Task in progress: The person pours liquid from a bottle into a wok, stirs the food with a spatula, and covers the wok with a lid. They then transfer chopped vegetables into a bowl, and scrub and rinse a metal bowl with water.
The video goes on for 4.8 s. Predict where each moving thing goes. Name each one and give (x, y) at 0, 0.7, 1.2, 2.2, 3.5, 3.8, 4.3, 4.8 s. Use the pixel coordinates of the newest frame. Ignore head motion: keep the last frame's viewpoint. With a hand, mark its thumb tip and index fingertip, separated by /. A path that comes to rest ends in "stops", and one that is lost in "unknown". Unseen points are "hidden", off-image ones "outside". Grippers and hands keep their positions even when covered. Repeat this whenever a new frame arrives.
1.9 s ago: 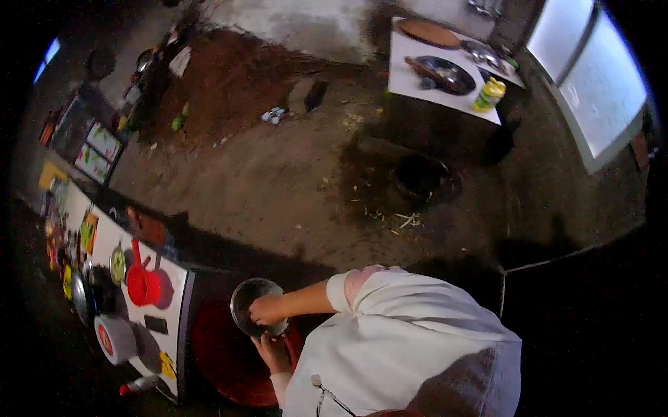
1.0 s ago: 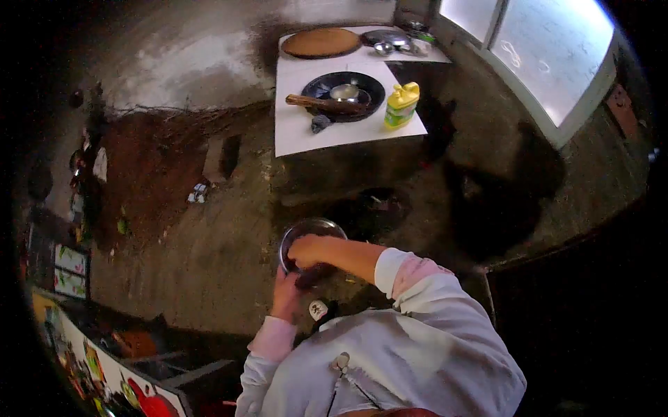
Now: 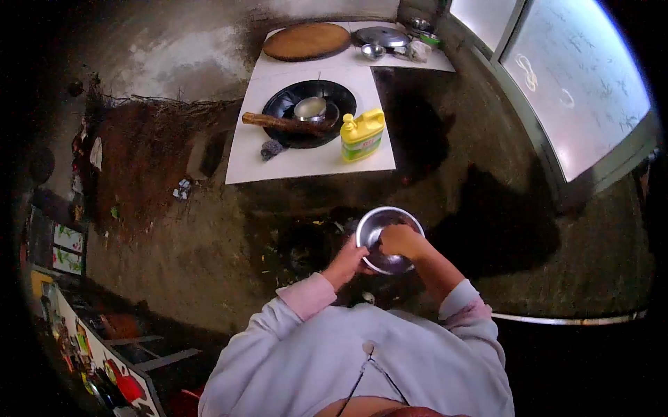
stainless steel bowl: (389, 240) (433, 153) (413, 152) (268, 233) (252, 214) (252, 214) (245, 226) (252, 224)
steel wool scrubber: (271, 150) (271, 150) (271, 150) (266, 156) hidden (250, 227) (248, 237) (238, 232)
left hand: (367, 252)/(369, 234) (419, 158)/(413, 143) (407, 163)/(394, 155) (269, 249)/(262, 252) (257, 230)/(237, 234) (257, 230)/(239, 234) (240, 239)/(233, 244) (257, 241)/(237, 240)
right hand: (381, 241)/(384, 238) (422, 166)/(419, 166) (412, 157)/(411, 159) (268, 158)/(265, 144) (254, 220)/(252, 211) (259, 226)/(251, 220) (253, 238)/(248, 232) (244, 218)/(230, 222)

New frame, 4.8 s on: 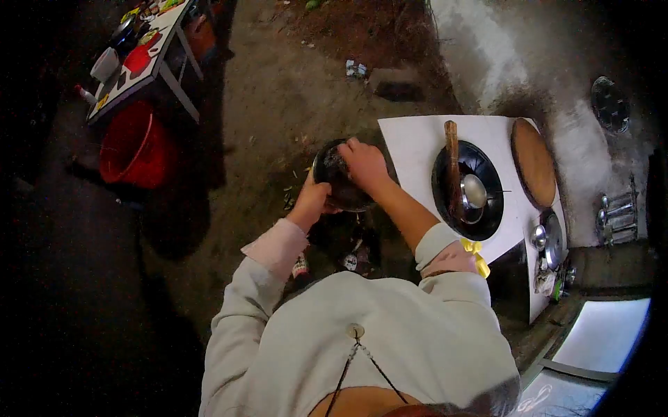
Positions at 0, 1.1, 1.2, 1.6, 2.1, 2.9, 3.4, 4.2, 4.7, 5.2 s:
stainless steel bowl: (348, 175) (343, 150) (342, 154) (353, 177) (345, 158) (348, 160) (342, 157) (409, 175) (411, 170) (370, 158)
steel wool scrubber: (335, 158) (368, 147) (369, 151) (357, 141) (367, 150) (338, 171) hidden hidden hidden (370, 160)
left hand: (331, 187)/(326, 161) (337, 171)/(319, 147) (338, 174)/(318, 154) (332, 162)/(333, 156) (328, 169)/(319, 150) (328, 154)/(329, 148) (333, 157)/(346, 155) (394, 166)/(394, 168) (392, 158)/(397, 160) (353, 155)/(351, 143)
right hand: (352, 163)/(344, 149) (367, 157)/(380, 149) (367, 161)/(380, 153) (365, 154)/(359, 136) (368, 161)/(380, 151) (355, 175)/(350, 149) (352, 165)/(354, 156) (395, 177)/(402, 165) (407, 181)/(411, 171) (366, 172)/(372, 162)

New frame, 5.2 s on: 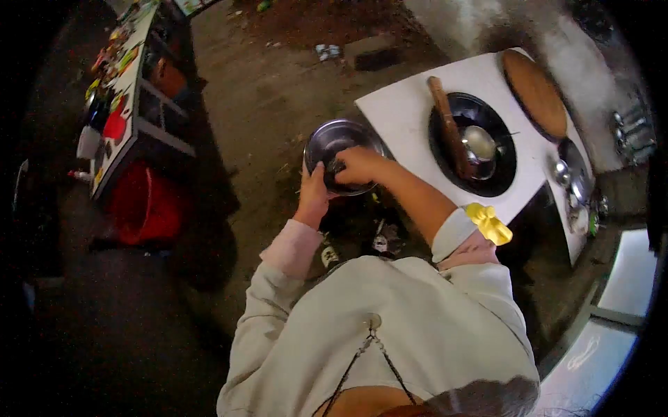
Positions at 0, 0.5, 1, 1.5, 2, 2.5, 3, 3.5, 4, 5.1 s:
stainless steel bowl: (343, 156) (328, 158) (347, 165) (311, 175) (301, 208) (205, 247) (144, 271) (118, 246) (111, 236) (121, 199)
steel wool scrubber: (335, 167) (355, 167) (379, 156) (400, 147) (412, 133) (427, 136) stops
left hand: (323, 162)/(319, 148) (310, 179)/(295, 146) (332, 193)/(334, 161) (310, 198)/(291, 181) (293, 230)/(289, 223) (203, 262)/(204, 255) (148, 280)/(151, 278) (118, 252)/(122, 255) (111, 245)/(115, 245) (112, 201)/(118, 199)
right hand: (343, 172)/(348, 158) (362, 170)/(358, 168) (354, 178)/(360, 166) (404, 143)/(415, 147) (408, 134)/(424, 128) (293, 204)/(299, 191) (213, 200)/(222, 199) (112, 215)/(114, 213) (95, 235)/(96, 232) (118, 207)/(121, 206)

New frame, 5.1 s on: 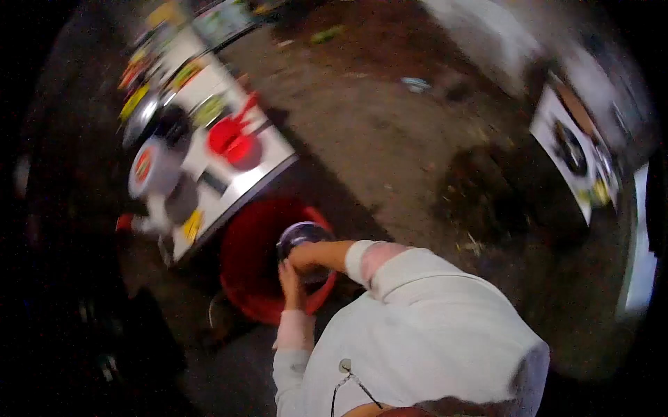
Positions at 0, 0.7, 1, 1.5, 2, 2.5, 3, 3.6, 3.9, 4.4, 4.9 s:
stainless steel bowl: (307, 251) (530, 179) (563, 185) (570, 151) (343, 144) (288, 73) (221, 76) (210, 78) (210, 82) (207, 91) (207, 91)
left hand: (288, 258)/(288, 252) (522, 182)/(520, 171) (557, 183)/(561, 169) (558, 155)/(564, 150) (349, 148)/(338, 147) (292, 81)/(295, 82) (229, 74)/(228, 76) (224, 69)/(220, 74) (217, 78)/(218, 81) (226, 66)/(226, 71) (292, 74)/(294, 78)
right hand: (299, 266)/(298, 264) (536, 187)/(538, 181) (552, 206)/(549, 205) (561, 195)/(557, 192) (467, 94)/(468, 104) (372, 55)/(377, 58) (212, 72)/(211, 74) (177, 104)/(179, 103) (185, 92)/(191, 92) (202, 57)/(206, 53) (226, 59)/(225, 62)

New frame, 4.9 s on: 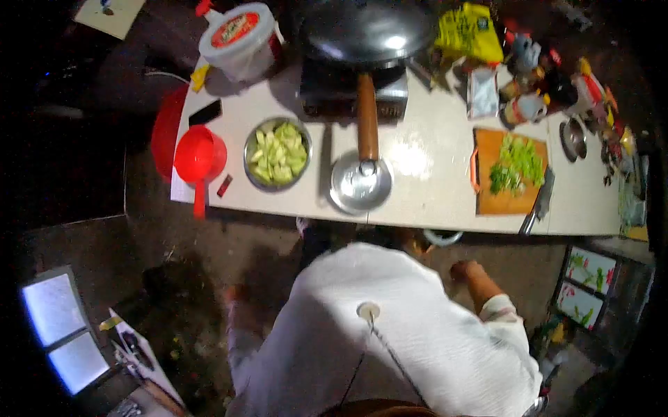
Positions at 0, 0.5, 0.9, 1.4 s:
left hand: (238, 289)/(237, 285) (274, 226)/(271, 220) (239, 238)/(240, 235) (185, 231)/(200, 228)
right hand: (446, 261)/(444, 254) (385, 43)/(389, 36) outside outside

